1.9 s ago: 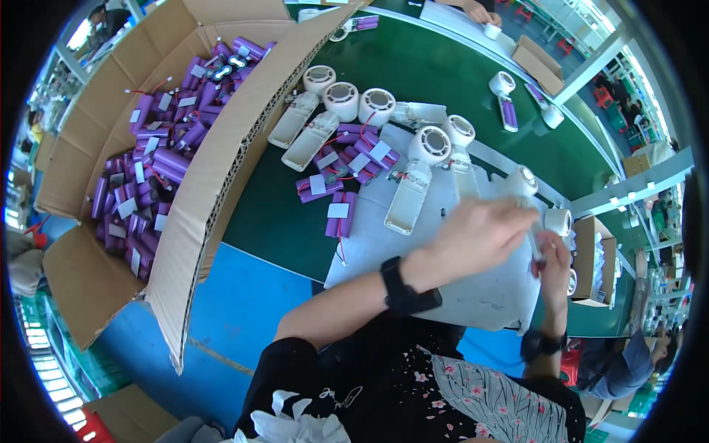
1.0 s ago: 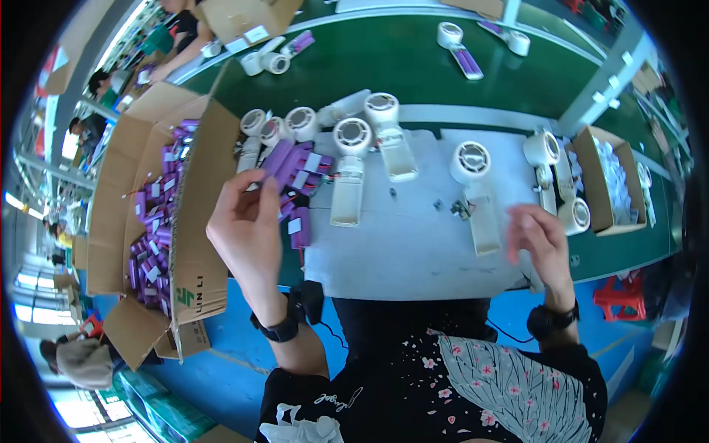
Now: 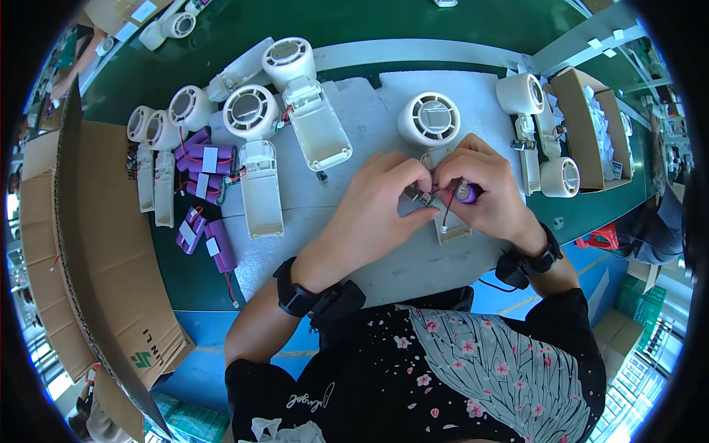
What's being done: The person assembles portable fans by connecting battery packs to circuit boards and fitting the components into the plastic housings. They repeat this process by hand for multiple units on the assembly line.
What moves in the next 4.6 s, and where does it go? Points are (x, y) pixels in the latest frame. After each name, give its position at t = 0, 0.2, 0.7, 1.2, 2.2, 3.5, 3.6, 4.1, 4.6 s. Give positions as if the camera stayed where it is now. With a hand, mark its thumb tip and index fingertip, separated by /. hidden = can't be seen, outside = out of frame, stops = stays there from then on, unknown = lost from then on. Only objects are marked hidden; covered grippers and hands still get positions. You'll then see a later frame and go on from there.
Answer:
purple battery pack: (468, 193) (468, 198) (485, 183) (482, 191) (479, 193) (480, 200) (477, 188) (475, 183) (468, 179)
small green circuit board: (420, 196) (419, 191) (416, 186) (410, 180) (414, 183) (427, 180) (431, 175) (439, 167) (441, 167)
left hand: (428, 212)/(423, 187) (426, 209)/(421, 186) (431, 205)/(429, 187) (433, 187)/(424, 181) (421, 200)/(428, 176) (417, 195)/(430, 157) (416, 194)/(433, 157) (419, 186)/(426, 158) (420, 185)/(428, 164)
right hand: (440, 198)/(446, 189) (441, 202)/(443, 190) (447, 185)/(447, 169) (449, 186)/(447, 173) (444, 196)/(438, 187) (448, 197)/(439, 182) (444, 188)/(440, 159) (441, 183)/(435, 149) (439, 181)/(433, 151)

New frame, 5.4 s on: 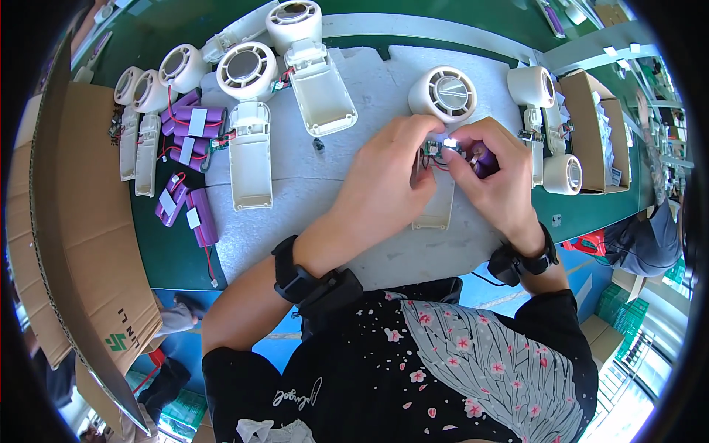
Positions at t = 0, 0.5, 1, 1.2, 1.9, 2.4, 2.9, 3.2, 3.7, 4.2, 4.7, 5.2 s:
purple battery pack: (483, 162) (481, 169) (479, 167) (480, 162) (483, 178) (471, 176) (471, 174) (468, 178) (466, 169) (456, 175) (478, 216) (476, 214)
small green circuit board: (445, 148) (444, 153) (438, 144) (451, 151) (443, 157) (439, 160) (440, 157) (434, 159) (429, 154) (425, 150) (438, 149) (443, 151)
left hand: (424, 167)/(436, 127) (424, 169)/(437, 133) (424, 162)/(439, 128) (422, 166)/(449, 137) (425, 164)/(454, 141) (423, 165)/(451, 142) (422, 165)/(450, 139) (414, 170)/(441, 144) (409, 163)/(433, 136) (409, 161)/(429, 134) (430, 165)/(446, 136) (437, 166)/(451, 140)
right hand: (451, 155)/(456, 137) (446, 160)/(450, 143) (447, 154)/(453, 140) (448, 152)/(459, 143) (484, 193)/(483, 159) (485, 187)/(487, 176) (487, 188)/(489, 180) (481, 190)/(485, 183) (511, 178)/(518, 170) (465, 196)/(462, 160) (489, 247)/(459, 163) (479, 257)/(465, 171)

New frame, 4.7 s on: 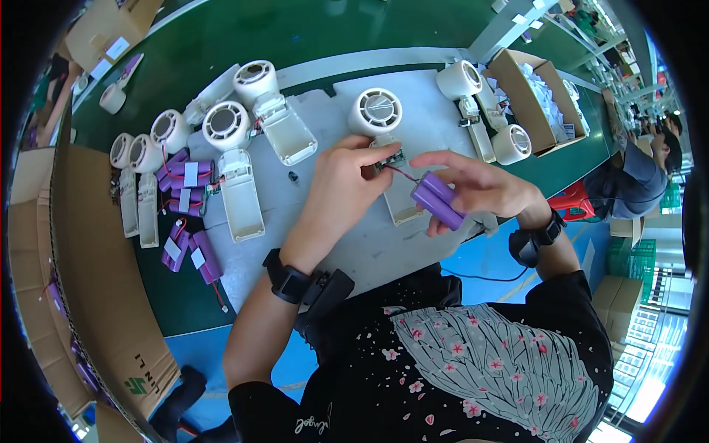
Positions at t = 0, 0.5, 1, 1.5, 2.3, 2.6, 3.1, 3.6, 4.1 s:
purple battery pack: (439, 200) (436, 200) (407, 199) (403, 192) (397, 191) (389, 195) (334, 20) stops
left hand: (388, 173)/(395, 146) (394, 172)/(399, 147) (390, 170)/(401, 148) (386, 174)/(402, 147) (402, 202)/(400, 149) (399, 201)/(397, 151) (398, 176)/(387, 126) (410, 177)/(405, 146) (404, 166)/(395, 137)
right hand: (456, 222)/(411, 163) (453, 237)/(418, 169) (424, 233)/(402, 176) (424, 228)/(410, 188) (419, 226)/(399, 175) (418, 223)/(393, 174) (399, 3)/outside outside outside

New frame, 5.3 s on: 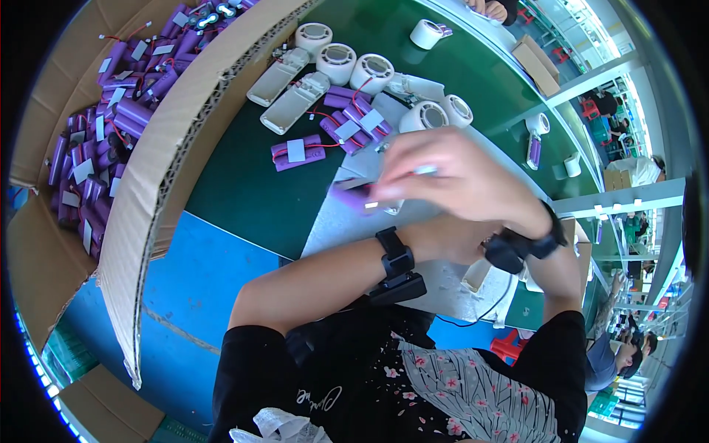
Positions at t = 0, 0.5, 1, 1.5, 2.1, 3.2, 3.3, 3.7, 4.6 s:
white portable fan housing: (481, 264) (494, 233) (494, 220) stops
purple battery pack: (354, 196) (519, 239) (504, 238) (497, 242) (492, 247) (493, 255) stops
small green circuit board: hidden (479, 239) (475, 226) (471, 221) (474, 234) (472, 229) (472, 228) (474, 227) (479, 231)
left hand: (483, 255)/(489, 234) (480, 248)/(481, 237) (475, 233)/(478, 225) (474, 233)/(475, 219) (462, 231)/(478, 229) (471, 237)/(477, 227) (472, 238)/(478, 228) (472, 237)/(481, 226) (480, 239)/(486, 229)
right hand: (390, 196)/(386, 200) (502, 229)/(505, 240) (485, 232)/(492, 219) (476, 239)/(482, 232) (473, 244)/(480, 238) stops

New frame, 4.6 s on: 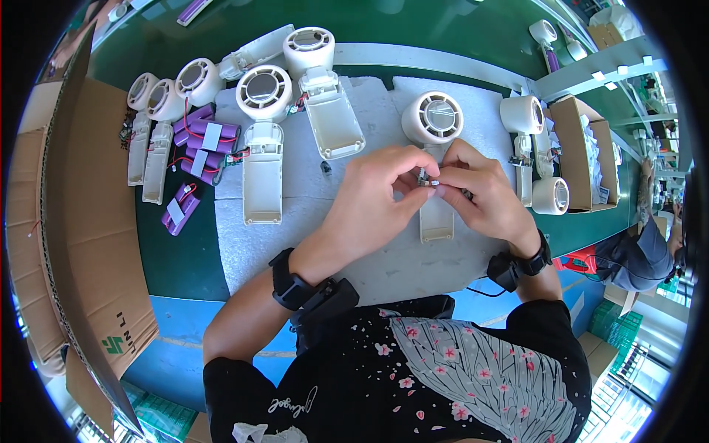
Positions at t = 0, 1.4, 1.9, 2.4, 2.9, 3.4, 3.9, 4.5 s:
small green circuit board: (425, 179) (421, 176) (416, 174) (418, 169) (418, 164) stops
left hand: (432, 189)/(434, 173) (424, 177)/(417, 169) (426, 188)/(425, 164) (422, 190)/(422, 155) unknown
right hand: (437, 193)/(435, 183) (438, 192)/(438, 180) (441, 188)/(437, 177) stops

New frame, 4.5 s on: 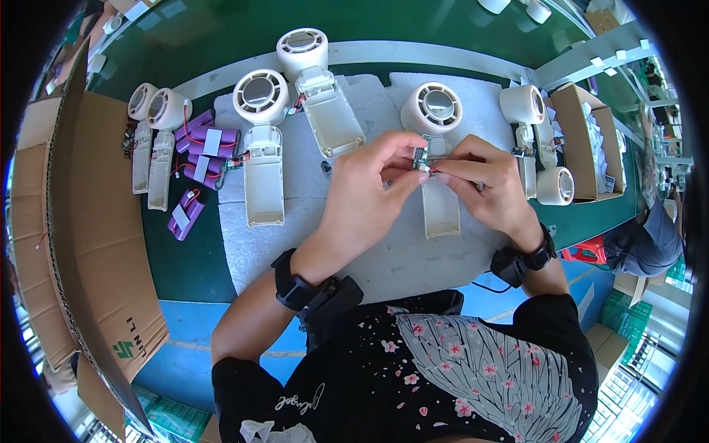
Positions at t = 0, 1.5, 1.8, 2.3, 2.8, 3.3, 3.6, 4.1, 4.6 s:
purple battery pack: (479, 185) (468, 176) (472, 173) (472, 179) (471, 174) (472, 169) (470, 167) (472, 178) (472, 176)
small green circuit board: (421, 158) (433, 161) (440, 161) (441, 163) (441, 160) (436, 158) (436, 155) (431, 165) (432, 161)
right hand: (445, 181)/(436, 168) (438, 180)/(440, 147) (438, 176)/(443, 147) (439, 178)/(435, 145) (438, 174)/(435, 144) (441, 164)/(446, 148) (441, 165)/(447, 151) (439, 172)/(442, 158) (440, 169)/(443, 152)

